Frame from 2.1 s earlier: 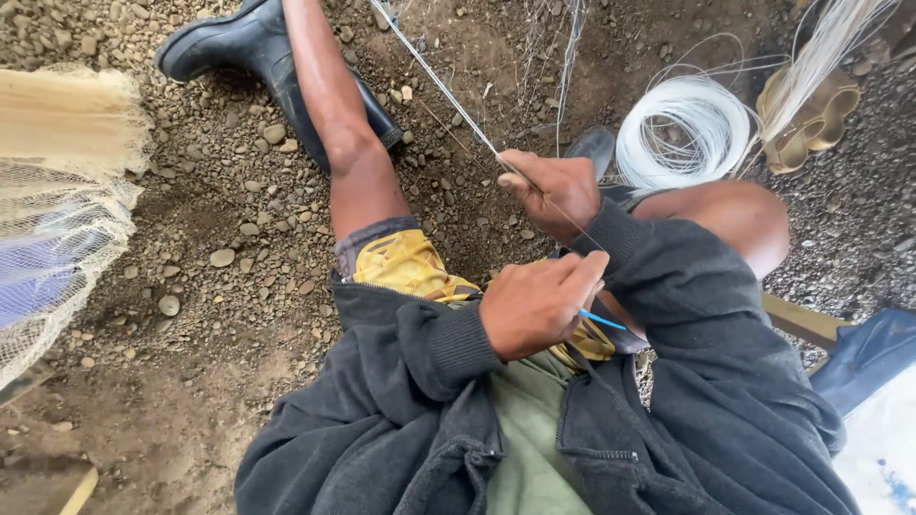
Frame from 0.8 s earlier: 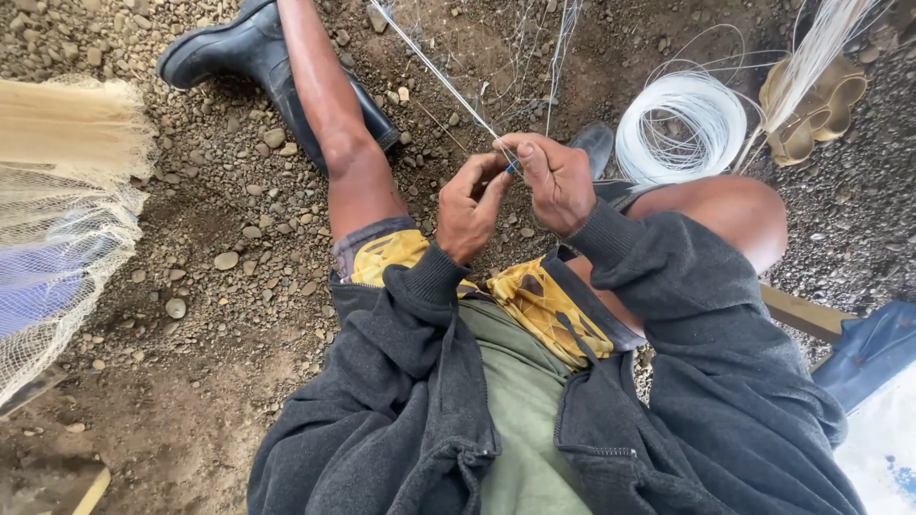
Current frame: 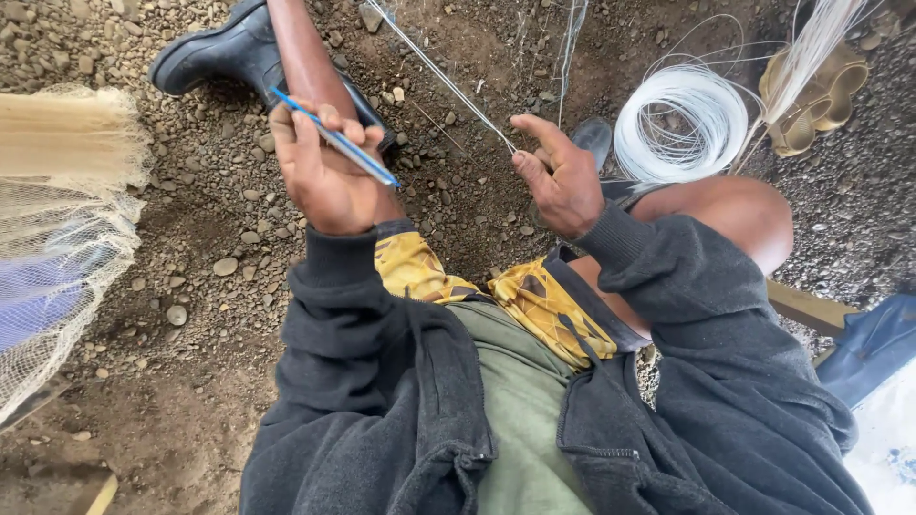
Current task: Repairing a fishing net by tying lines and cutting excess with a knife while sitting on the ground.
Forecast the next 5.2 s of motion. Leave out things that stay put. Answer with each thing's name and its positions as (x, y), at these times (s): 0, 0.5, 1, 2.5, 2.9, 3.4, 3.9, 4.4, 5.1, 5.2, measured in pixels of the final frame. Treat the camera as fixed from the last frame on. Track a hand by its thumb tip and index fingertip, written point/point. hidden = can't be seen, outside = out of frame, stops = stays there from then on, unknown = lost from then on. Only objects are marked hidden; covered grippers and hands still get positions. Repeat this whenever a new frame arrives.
blue netting needle: (334, 137) (381, 171) (397, 104) (471, 199) (524, 152) (537, 150) (409, 109) (430, 111) (437, 112) (459, 130)
clear fishing net with white edge lines: (452, 86) (464, 88) (460, 91) (473, 72) (475, 76) (462, 77) stops
left hand: (287, 111)/(295, 103) (406, 185)/(411, 188) (391, 58)/(399, 76) (468, 197)/(482, 191) (520, 150)/(529, 144) (548, 153)/(523, 119) (385, 110)/(373, 97) (459, 127)/(456, 114) (461, 124)/(469, 116) (485, 141)/(490, 130)
right hand: (516, 151)/(507, 117) (531, 167)/(526, 156) (528, 166)/(520, 166) (544, 137)/(539, 131) (562, 119)/(545, 133) (552, 126)/(534, 136) (552, 133)/(535, 129) (542, 143)/(520, 123) stops

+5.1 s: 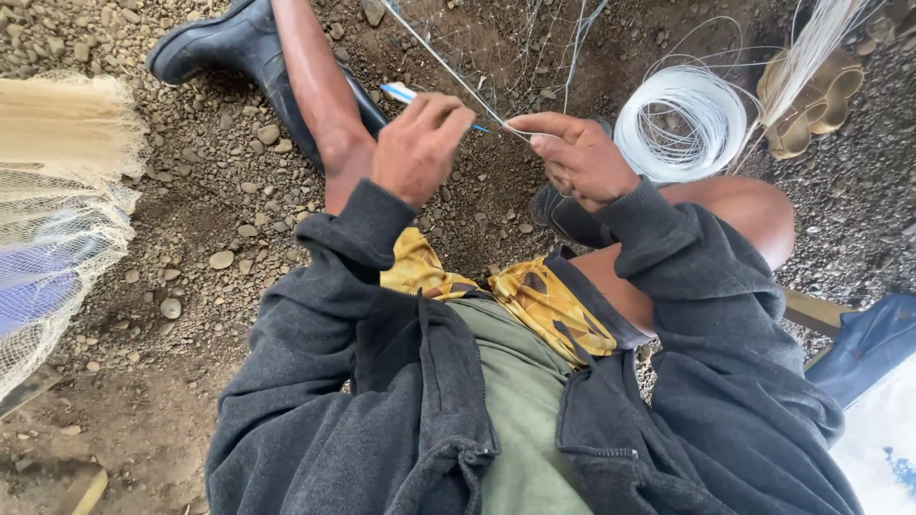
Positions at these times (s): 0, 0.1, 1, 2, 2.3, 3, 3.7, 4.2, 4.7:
blue netting needle: (432, 107) (454, 126) (381, 129) (412, 156) (377, 130) (436, 197) (515, 111) stops
yellow-handled knife: hidden hidden hidden outside outside outside outside (484, 18) (483, 145)
clear fishing net with white edge lines: (458, 79) (460, 79) (478, 74) (476, 55) (460, 65) (512, 39) (472, 23) outside outside
left hand: (457, 120)/(465, 113) (481, 138)/(486, 127) (416, 114)/(421, 106) (417, 115)/(415, 143) (358, 112)/(383, 125) (469, 196)/(463, 185) (455, 81)/(460, 84) (455, 2)/(456, 8) (478, 157)/(476, 145)
right hand: (534, 142)/(512, 122) (537, 143)/(514, 122) (552, 130)/(521, 134) (580, 72)/(561, 126) (561, 88)/(554, 126) (523, 136)/(517, 116) (570, 109)/(557, 113) (585, 68)/(558, 55) (608, 74)/(590, 76)

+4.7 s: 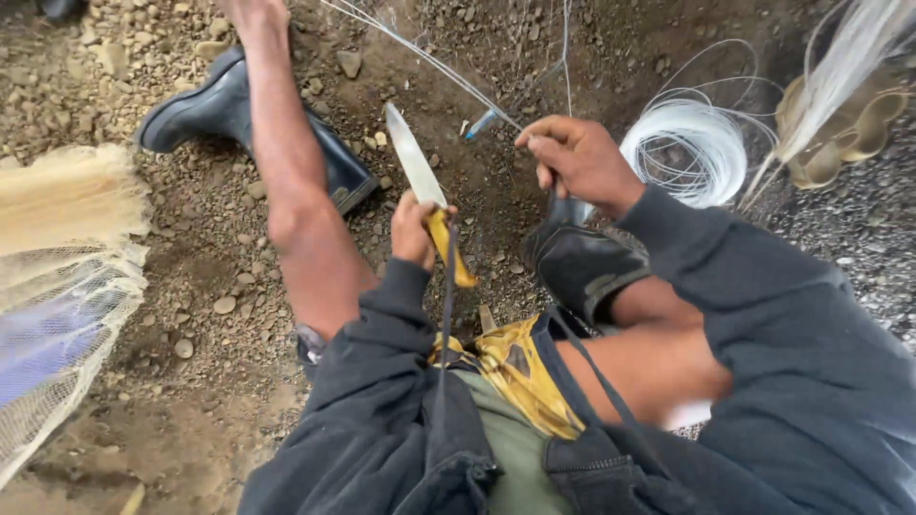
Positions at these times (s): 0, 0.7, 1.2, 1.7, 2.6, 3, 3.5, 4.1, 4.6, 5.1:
yellow-handled knife: (429, 197) (405, 290) (409, 286) (416, 282) (412, 279) (429, 260) (442, 254) (439, 250) (442, 248) (446, 235)
clear fishing net with white edge lines: (441, 67) (465, 124) (442, 144) (458, 151) (419, 152) (426, 168) (417, 179) (418, 180) (415, 180) (403, 188)
left hand: (429, 202)/(427, 188) (419, 285)/(424, 269) (420, 274)/(423, 260) (424, 272)/(432, 252) (423, 272)/(429, 253) (441, 249)/(445, 241) (454, 246)/(453, 241) (451, 244)/(452, 237) (454, 238)/(454, 230) (455, 228)/(456, 221)
right hand: (538, 142)/(522, 141) (518, 160)/(514, 151) (502, 173)/(500, 171) (507, 178)/(508, 178) (481, 190)/(486, 195) (502, 203)/(500, 204) (491, 217)/(492, 221) (493, 218)/(494, 222) (488, 224)/(490, 228) (480, 243)/(485, 242)

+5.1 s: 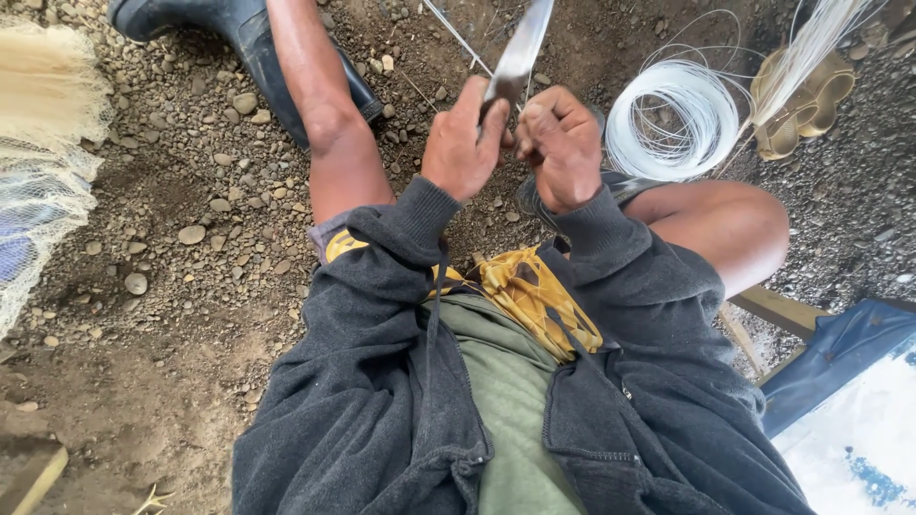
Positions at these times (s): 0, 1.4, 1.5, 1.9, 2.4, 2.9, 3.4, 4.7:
yellow-handled knife: (504, 89) (468, 157) (456, 146) (456, 137) (454, 143) (438, 177) (443, 161) (455, 173)
clear fishing net with white edge lines: (461, 39) (435, 77) (433, 79) (417, 60) (416, 61) (483, 62) (459, 25) (485, 50)
left hand: (503, 103)/(504, 97) (471, 147)/(479, 135) (473, 140)/(473, 122) (463, 132)/(472, 126) (460, 135)/(475, 136) (429, 138)/(437, 142) (455, 115)/(460, 108) (503, 58)/(516, 56)
right hand: (530, 115)/(533, 119) (496, 140)/(482, 116) (493, 140)/(483, 118) (493, 139)/(481, 121) (493, 144)/(482, 128) (542, 122)/(534, 110) (554, 126)/(548, 104) outside/(669, 24)

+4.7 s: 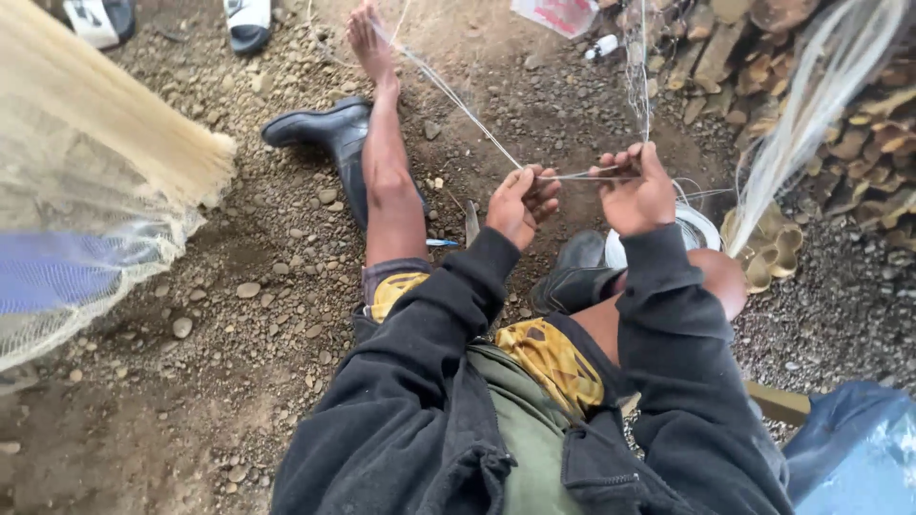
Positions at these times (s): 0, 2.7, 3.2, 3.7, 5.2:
clear fishing net with white edge lines: (515, 160) hidden hidden (576, 157) (557, 162)

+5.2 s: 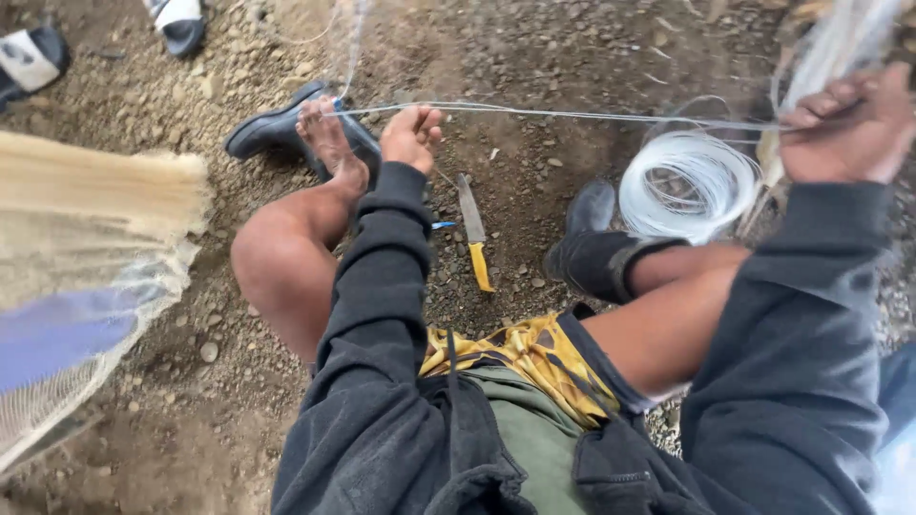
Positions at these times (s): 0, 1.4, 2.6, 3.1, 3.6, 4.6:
clear fishing net with white edge lines: (558, 114) (582, 118) (603, 73) (603, 112) (543, 124) (582, 132)
left hand: (412, 106)/(420, 105) (414, 19)/(414, 15) outside (606, 284)/(617, 286) (521, 111)/(546, 107) (549, 157)/(602, 169)
right hand: (898, 70)/(868, 87) (775, 138)/(772, 138) (820, 118)/(805, 134) (823, 106)/(794, 130) (673, 104)/(661, 118) (685, 189)/(669, 198)

